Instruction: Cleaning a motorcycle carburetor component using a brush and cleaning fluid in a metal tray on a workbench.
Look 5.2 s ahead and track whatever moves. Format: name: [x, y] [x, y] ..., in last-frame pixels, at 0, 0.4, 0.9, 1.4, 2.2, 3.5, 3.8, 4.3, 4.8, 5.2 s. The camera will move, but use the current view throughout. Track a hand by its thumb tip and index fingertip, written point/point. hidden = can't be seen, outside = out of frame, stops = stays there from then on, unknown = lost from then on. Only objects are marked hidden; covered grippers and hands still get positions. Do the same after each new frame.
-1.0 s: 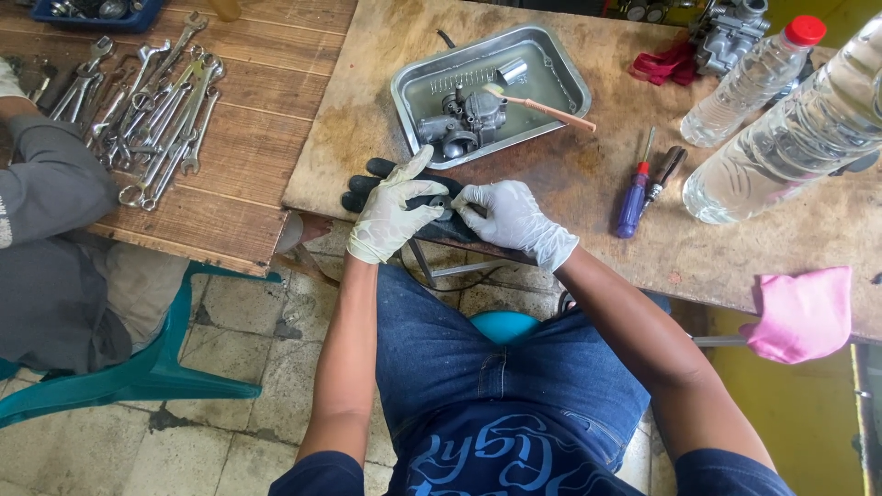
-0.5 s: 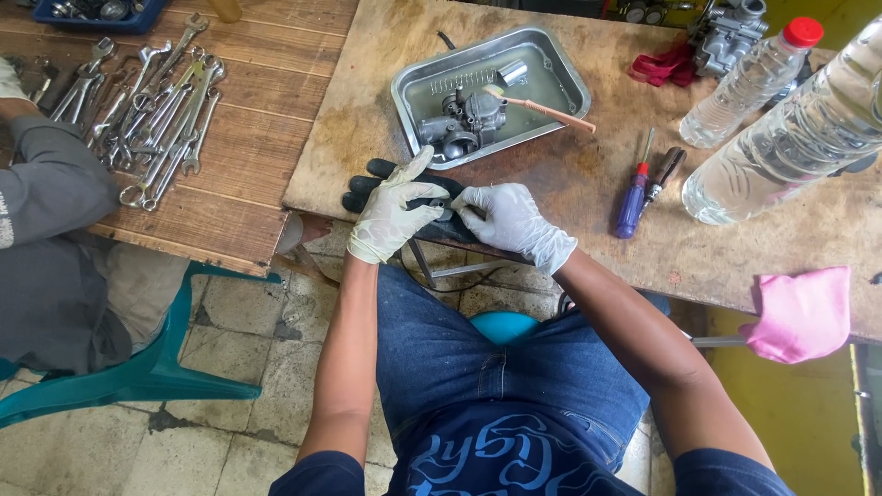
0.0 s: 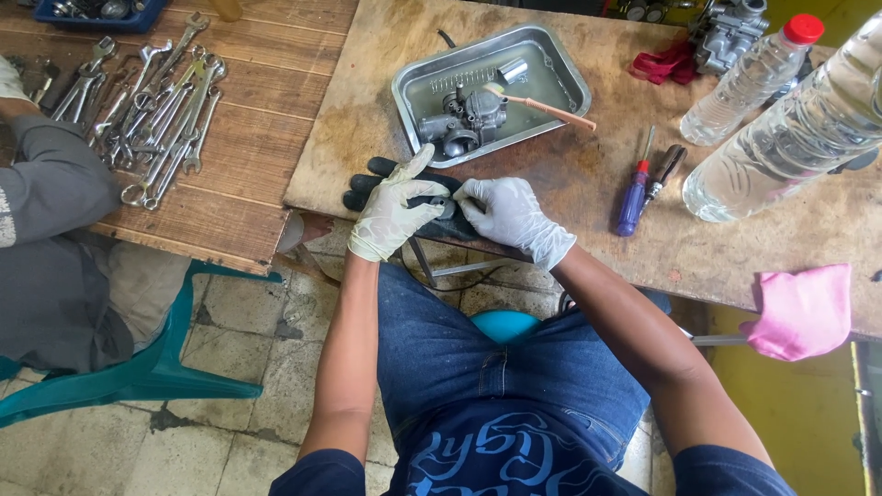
left hand: [441, 210]/[448, 191] [442, 212]/[448, 192] [442, 210]/[449, 191] [442, 210]/[448, 191] [441, 211]/[448, 191] [453, 231]/[439, 169] [448, 233]/[447, 182] [448, 234]/[429, 150] stops
right hand: [463, 208]/[465, 202] [464, 209]/[466, 201] [463, 211]/[464, 204] [464, 209]/[464, 203] [462, 212]/[463, 206] [451, 199]/[447, 192] [472, 201]/[471, 192] [471, 214]/[472, 206] [470, 219]/[469, 211] [469, 221]/[469, 214]

